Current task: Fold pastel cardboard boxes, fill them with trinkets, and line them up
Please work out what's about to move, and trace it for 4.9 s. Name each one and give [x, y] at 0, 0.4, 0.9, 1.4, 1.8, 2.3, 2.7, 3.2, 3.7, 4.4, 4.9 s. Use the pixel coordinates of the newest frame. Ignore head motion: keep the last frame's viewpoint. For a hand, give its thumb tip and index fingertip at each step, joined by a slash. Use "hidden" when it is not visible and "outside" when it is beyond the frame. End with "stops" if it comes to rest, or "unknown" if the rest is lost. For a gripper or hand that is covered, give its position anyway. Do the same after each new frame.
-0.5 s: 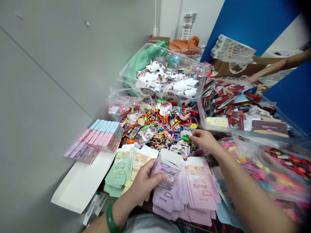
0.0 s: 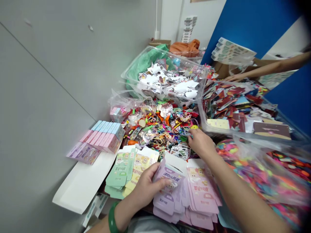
purple cardboard box: [170, 176] [172, 178] [171, 178] [172, 178] [166, 171] [171, 173] [173, 174] [177, 177] [172, 182] [174, 185] [156, 176]
yellow stick trinket: hidden hidden hidden hidden [194, 145] [183, 169] [176, 175] hidden hidden hidden hidden
left hand: [171, 181]/[169, 167] [175, 184]/[173, 168] [174, 183]/[172, 169] [173, 183]/[172, 168] [165, 174]/[163, 165] [171, 179]/[169, 167] [174, 182]/[172, 170] [168, 181]/[172, 170] [170, 188]/[170, 184] [171, 199]/[173, 194] [145, 184]/[144, 173]
right hand: [188, 136]/[187, 134] [180, 126]/[179, 127] [179, 127]/[178, 128] [179, 126]/[180, 125] [204, 142]/[203, 142] [196, 171]/[191, 172] [189, 169]/[184, 167] [180, 179]/[180, 174] [180, 189]/[176, 185] [187, 198]/[178, 193] unknown

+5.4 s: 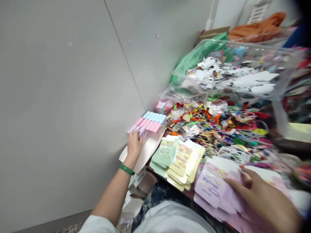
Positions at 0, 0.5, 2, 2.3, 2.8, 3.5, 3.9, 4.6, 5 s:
purple cardboard box: [214, 181] [211, 179] outside outside outside [238, 189] [235, 117] outside [255, 179]
left hand: [140, 137]/[140, 132] [172, 151]/[171, 146] outside [248, 228]/[244, 201] [239, 197]/[216, 168] [227, 186]/[230, 179] [239, 142]/[235, 141] [261, 188]/[255, 188] [233, 185]/[236, 174]
right hand: [226, 174]/[235, 170] [225, 173]/[235, 167] [243, 205]/[240, 207] [246, 201]/[244, 184] [249, 196]/[244, 180] [231, 163]/[230, 155] [235, 122]/[232, 126] [265, 183]/[251, 166] [246, 162]/[246, 170]

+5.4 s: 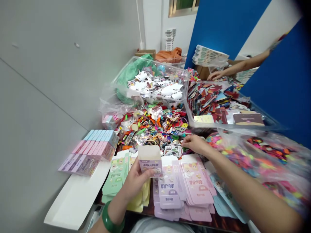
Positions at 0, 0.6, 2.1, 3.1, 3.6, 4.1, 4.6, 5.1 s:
purple cardboard box: [150, 164] [166, 169] [167, 171] [172, 178] [173, 179] [175, 179] [174, 174] [161, 169]
yellow patterned card: [204, 119] [204, 119] [199, 125] hidden hidden hidden hidden hidden
small yellow and pink trinket: hidden hidden hidden hidden hidden [261, 132] [173, 160] hidden
left hand: [156, 169]/[151, 158] [168, 172]/[164, 152] [167, 173]/[164, 155] [171, 175]/[167, 161] [174, 177]/[168, 163] [175, 178]/[171, 163] [174, 175]/[171, 159] [162, 168]/[159, 157]
right hand: [182, 144]/[186, 147] [197, 138]/[198, 140] [209, 119]/[211, 121] [251, 141]/[253, 144] [248, 138]/[252, 140] [260, 132]/[259, 133] [176, 162]/[172, 161] [185, 140]/[185, 144]

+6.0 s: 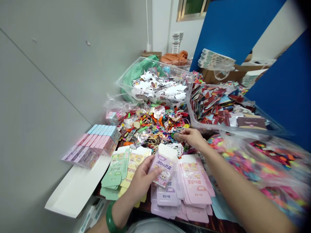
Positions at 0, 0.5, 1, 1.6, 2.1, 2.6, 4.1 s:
purple cardboard box: [163, 168] [164, 169] [167, 173] [167, 175] [165, 171] [165, 176] [165, 171]
small red packet: hidden hidden hidden hidden [181, 125] [173, 157] hidden
left hand: [163, 167]/[160, 157] [164, 169]/[162, 158] [167, 174]/[166, 162] [169, 176]/[167, 162] [165, 171]/[163, 158] [166, 179]/[163, 164] [163, 175]/[164, 171]
right hand: [178, 136]/[180, 136] [183, 130]/[182, 133] [185, 133]/[184, 132] [171, 126]/[174, 124] [181, 127]/[185, 129] [173, 156]/[175, 158] [176, 174]/[172, 172]

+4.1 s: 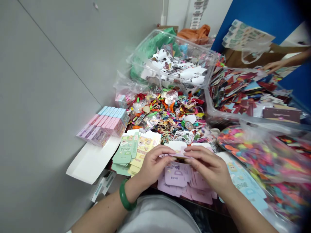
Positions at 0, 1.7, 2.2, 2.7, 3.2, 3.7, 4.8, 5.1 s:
purple cardboard box: [177, 154] [178, 157] [137, 139] [95, 135] [104, 138] stops
purple cardboard box: [176, 173] [176, 173] [176, 173] [176, 173] [175, 169] [181, 168] [192, 176] [189, 174]
left hand: [174, 158]/[175, 154] [171, 160]/[176, 149] [130, 146]/[128, 135] [100, 141]/[100, 138] [155, 165]/[155, 152] [183, 180]/[173, 156] [191, 172]/[194, 157] [188, 160]/[177, 142]
right hand: [188, 158]/[184, 156] [191, 165]/[189, 153] unknown

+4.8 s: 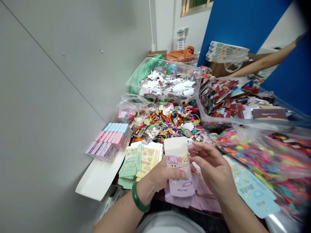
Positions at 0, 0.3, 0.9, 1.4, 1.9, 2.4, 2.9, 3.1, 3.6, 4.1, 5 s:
purple cardboard box: [178, 168] [180, 170] [180, 173] [181, 173] [177, 171] [192, 164] [180, 151] [169, 147] [183, 149] [187, 151] [183, 158]
brown card with tan stripe: [270, 114] [270, 114] [270, 114] [270, 114] [270, 114] [270, 114] [270, 114] [270, 114] [270, 114] [270, 111] [191, 149]
left hand: [189, 174]/[192, 161] [187, 165]/[177, 149] [180, 160]/[174, 150] [188, 182]/[188, 171] [183, 170]/[183, 166] [180, 168]/[181, 157] [177, 161]/[175, 151] [172, 156]/[169, 150] [182, 158]/[179, 149] [182, 157]/[177, 151] [183, 169]/[182, 158]
right hand: [193, 156]/[193, 147] [187, 153]/[185, 150] [184, 158]/[182, 154] [183, 158]/[183, 159] [181, 158]/[177, 154] [185, 143]/[185, 146] [188, 127]/[185, 121] [188, 119]/[187, 123] [184, 133]/[182, 130] [267, 112]/[276, 110] [189, 142]/[190, 150]

